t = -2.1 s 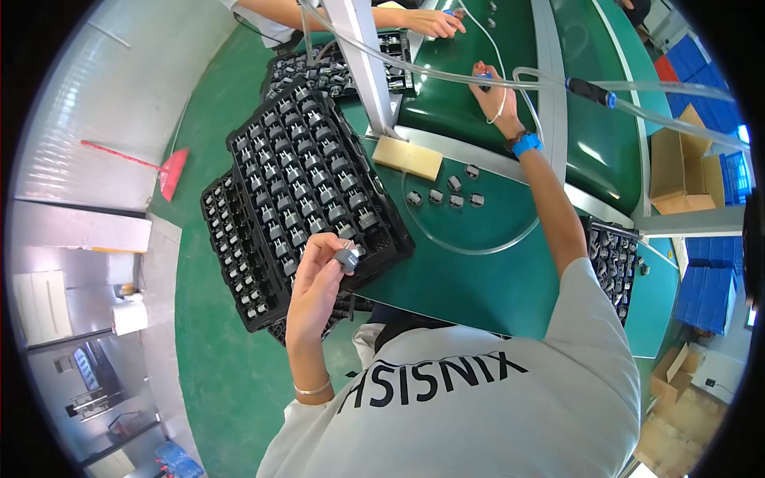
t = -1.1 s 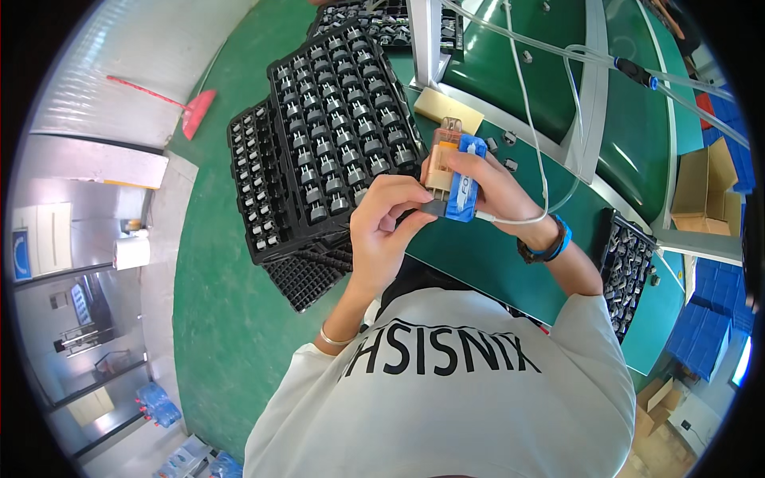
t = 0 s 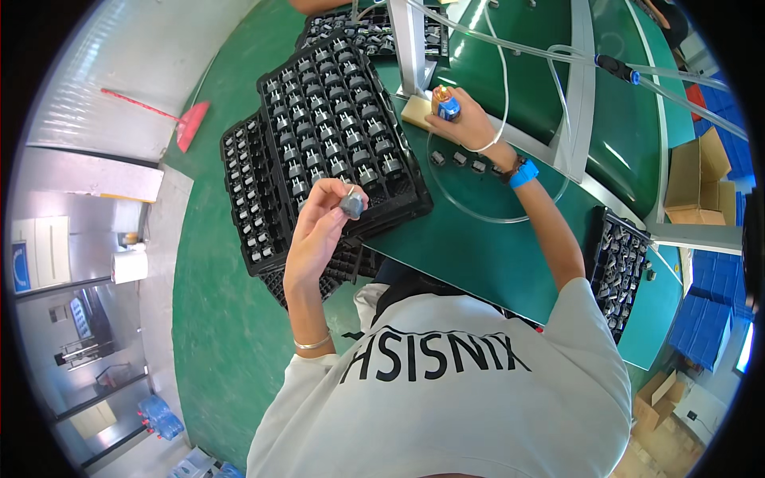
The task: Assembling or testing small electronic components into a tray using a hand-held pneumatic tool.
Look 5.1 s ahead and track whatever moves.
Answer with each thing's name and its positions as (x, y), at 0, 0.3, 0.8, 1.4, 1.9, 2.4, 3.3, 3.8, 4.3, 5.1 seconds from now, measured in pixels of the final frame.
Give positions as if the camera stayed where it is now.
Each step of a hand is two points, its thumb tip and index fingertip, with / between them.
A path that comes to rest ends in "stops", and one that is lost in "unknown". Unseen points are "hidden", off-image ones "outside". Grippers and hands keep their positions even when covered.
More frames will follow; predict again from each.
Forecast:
blue and tan hand-held tester tool: (446, 106) (499, 65) (463, 96) (447, 135) (447, 105) (450, 99) (440, 125) (424, 171) (454, 104) (464, 88)
grey two-pin plug: (351, 204) (356, 202) (385, 195) (415, 163) hidden hidden (496, 59) (496, 59) (496, 59) hidden
grey two-pin plug: hidden hidden hidden (349, 209) (344, 204) (345, 204) (390, 202) (409, 208) hidden hidden
left hand: (345, 212)/(347, 194) (352, 207)/(350, 188) (385, 207)/(378, 187) (373, 201)/(356, 181) (350, 209)/(347, 201) (349, 210)/(348, 197) (385, 206)/(386, 186) (411, 220)/(405, 199) (322, 219)/(317, 206) (317, 224)/(312, 203)
right hand: (431, 123)/(439, 93) (483, 66)/(495, 60) (459, 85)/(449, 81) (446, 130)/(432, 122) (438, 122)/(443, 97) (439, 107)/(447, 93) (445, 102)/(426, 101) (423, 157)/(400, 160) (450, 110)/(452, 97) (449, 93)/(458, 78)

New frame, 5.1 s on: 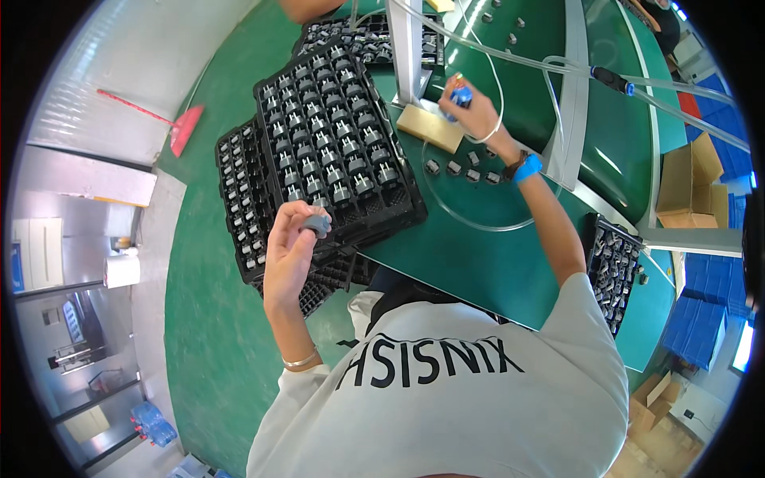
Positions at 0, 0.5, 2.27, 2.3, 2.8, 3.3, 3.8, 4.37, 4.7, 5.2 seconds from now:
blue and tan hand-held tester tool: (458, 97) (499, 67) (440, 115) (440, 115) (506, 70) (445, 133) (431, 188) (445, 115) (444, 119) (472, 89)
grey two-pin plug: (317, 225) (361, 216) hidden hidden hidden hidden hidden hidden hidden hidden
grey two-pin plug: (301, 234) (301, 234) (281, 227) (281, 226) (326, 219) (390, 216) (408, 223) hidden hidden hidden
left hand: (313, 233)/(308, 212) (359, 228)/(350, 203) (273, 230)/(274, 218) (272, 230)/(274, 218) (327, 229)/(316, 208) (390, 231)/(377, 206) (407, 234)/(388, 201) (268, 128)/(264, 114) (271, 97)/(269, 89) (253, 98)/(257, 91)
right hand: (443, 102)/(452, 87) (489, 65)/(501, 55) (427, 133)/(437, 101) (427, 131)/(437, 102) (493, 71)/(504, 57) (449, 118)/(433, 114) (430, 172)/(407, 164) (435, 129)/(440, 104) (430, 143)/(440, 100) (458, 89)/(468, 73)

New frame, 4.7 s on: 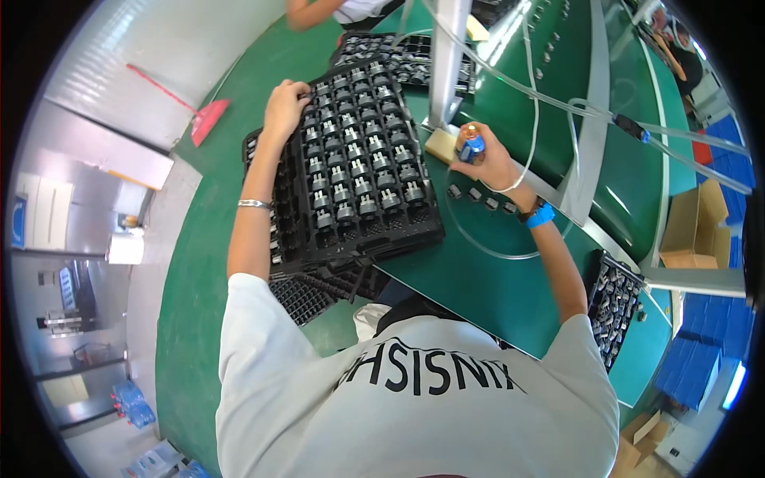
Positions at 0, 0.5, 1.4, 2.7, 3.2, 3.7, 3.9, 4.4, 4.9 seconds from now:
blue and tan hand-held tester tool: (471, 145) (499, 119) (658, 337) (603, 310) (470, 190) (467, 202) (465, 203) (480, 136) (471, 147)
grey two-pin plug: (304, 98) (303, 95) hidden hidden (415, 223) (448, 231) (450, 229) hidden hidden
left hand: (306, 100)/(305, 92) (292, 98)/(296, 91) (164, 303)/(152, 287) (272, 195)/(236, 128) (429, 243)/(426, 215) (442, 247)/(438, 222) (445, 248)/(442, 225) (317, 115)/(315, 103) (320, 95)/(320, 87)
right hand: (455, 166)/(468, 126) (486, 117)/(497, 103) (644, 361)/(589, 372) (607, 330)/(565, 334) (477, 169)/(446, 173) (474, 179)/(444, 180) (470, 183)/(442, 186) (474, 138)/(476, 121) (461, 159)/(469, 132)

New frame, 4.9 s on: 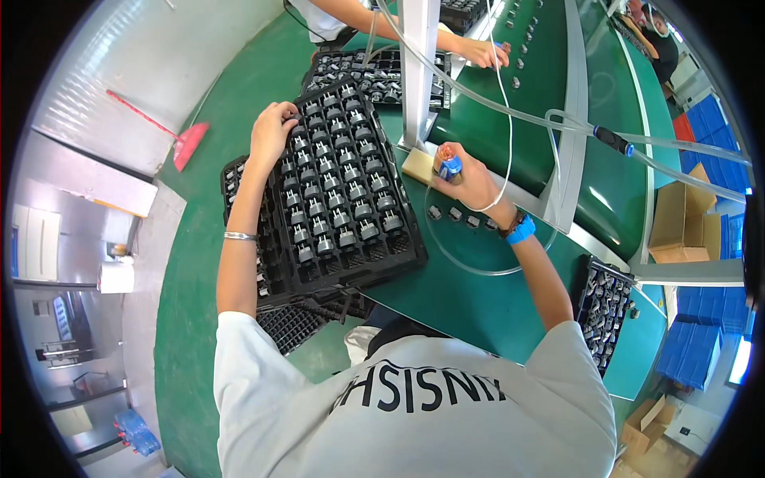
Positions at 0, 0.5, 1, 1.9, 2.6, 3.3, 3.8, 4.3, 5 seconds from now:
blue and tan hand-held tester tool: (449, 165) (445, 163) (515, 111) (415, 217) (603, 374) (620, 351) (588, 341) (591, 338) (621, 282)
grey two-pin plug: (293, 117) (287, 109) (337, 264) (388, 245) (291, 429) hidden hidden (300, 394) (393, 309)
left hand: (294, 121)/(293, 112) (279, 110)/(282, 104) (331, 264)/(332, 250) (380, 254)/(380, 234) (274, 457)/(260, 449) (325, 463)/(261, 457) (316, 476)/(265, 470) (334, 424)/(283, 415) (434, 291)/(434, 281)
right hand: (440, 178)/(446, 150) (431, 186)/(441, 148) (500, 110)/(510, 103) (415, 203)/(391, 198) (643, 389)/(640, 395) (636, 343)/(642, 345) (585, 368)/(597, 372) (580, 339)/(589, 346) (642, 300)/(632, 295)

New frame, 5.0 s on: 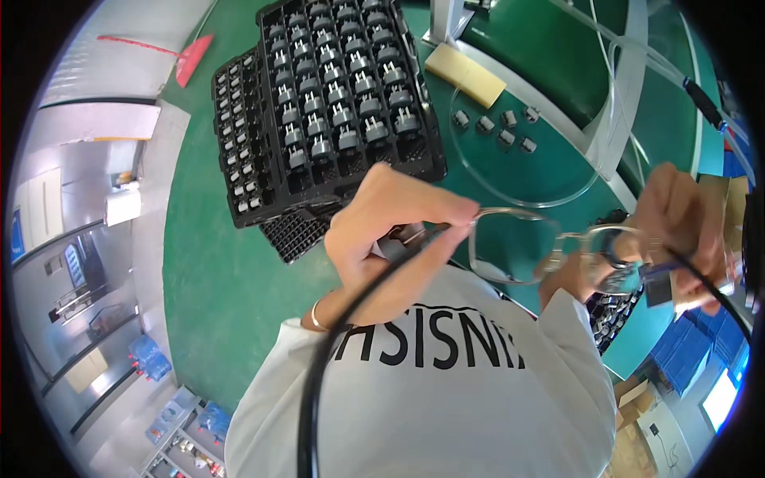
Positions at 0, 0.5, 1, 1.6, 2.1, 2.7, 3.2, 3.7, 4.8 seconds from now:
blue and tan hand-held tester tool: (675, 281) (577, 112) (563, 103) (536, 125) (521, 147) (533, 60) (481, 64) (478, 68) (476, 69)
thin-framed eyeglasses: (562, 245) (505, 233) (493, 225) stops
grey two-pin plug: (394, 247) (439, 215) (434, 222) (469, 167) (474, 182) (500, 69) hidden hidden hidden
left hand: (454, 227)/(456, 217) (459, 219)/(462, 212) (455, 214)/(443, 220) (480, 188)/(470, 140) (479, 202)/(472, 160) (434, 160)/(389, 90) (284, 81)/(279, 63) (297, 68)/(297, 54) outside
right hand: (690, 316)/(680, 302) (601, 84)/(577, 78) (589, 79)/(558, 70) (566, 94)/(513, 86) (548, 111)/(489, 106) (524, 54)/(511, 40) (467, 76)/(483, 48) (457, 91)/(479, 51) (457, 100)/(475, 48)

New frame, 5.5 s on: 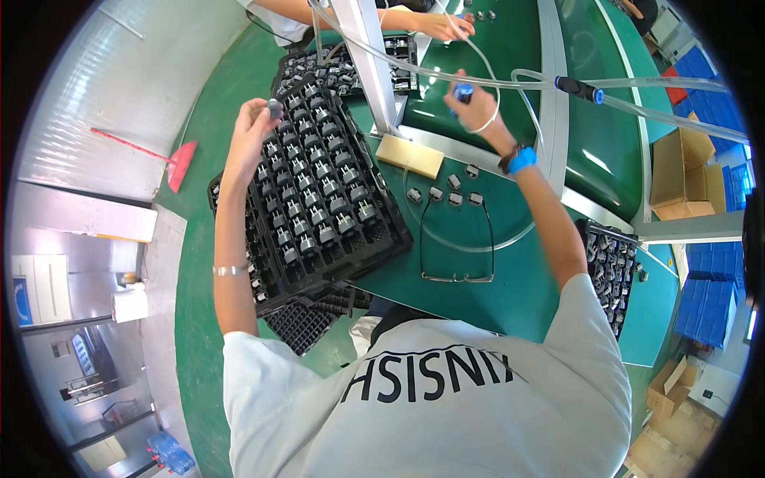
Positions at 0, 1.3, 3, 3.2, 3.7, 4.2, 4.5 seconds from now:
blue and tan hand-held tester tool: (461, 92) (436, 175) (419, 144) stops
thin-framed eyeglasses: (457, 275) (457, 275) (457, 275) (457, 275) (466, 274) (464, 300) (465, 303)
grey two-pin plug: (274, 110) (414, 202) hidden hidden hidden hidden hidden
grey two-pin plug: hidden hidden (341, 192) (399, 257) (468, 264) (474, 289) (469, 286)
left hand: (268, 110)/(270, 104) (400, 220)/(383, 191) (324, 193)/(335, 173) (390, 264)/(397, 237) (469, 264)/(478, 258) (476, 293)/(484, 290) (472, 292)/(482, 287)
right hand: (449, 99)/(456, 84) (439, 156)/(420, 150) (409, 159)/(420, 136) (412, 156)/(424, 140) (412, 162)/(425, 129) (412, 174)/(420, 132) (411, 160)/(420, 136)

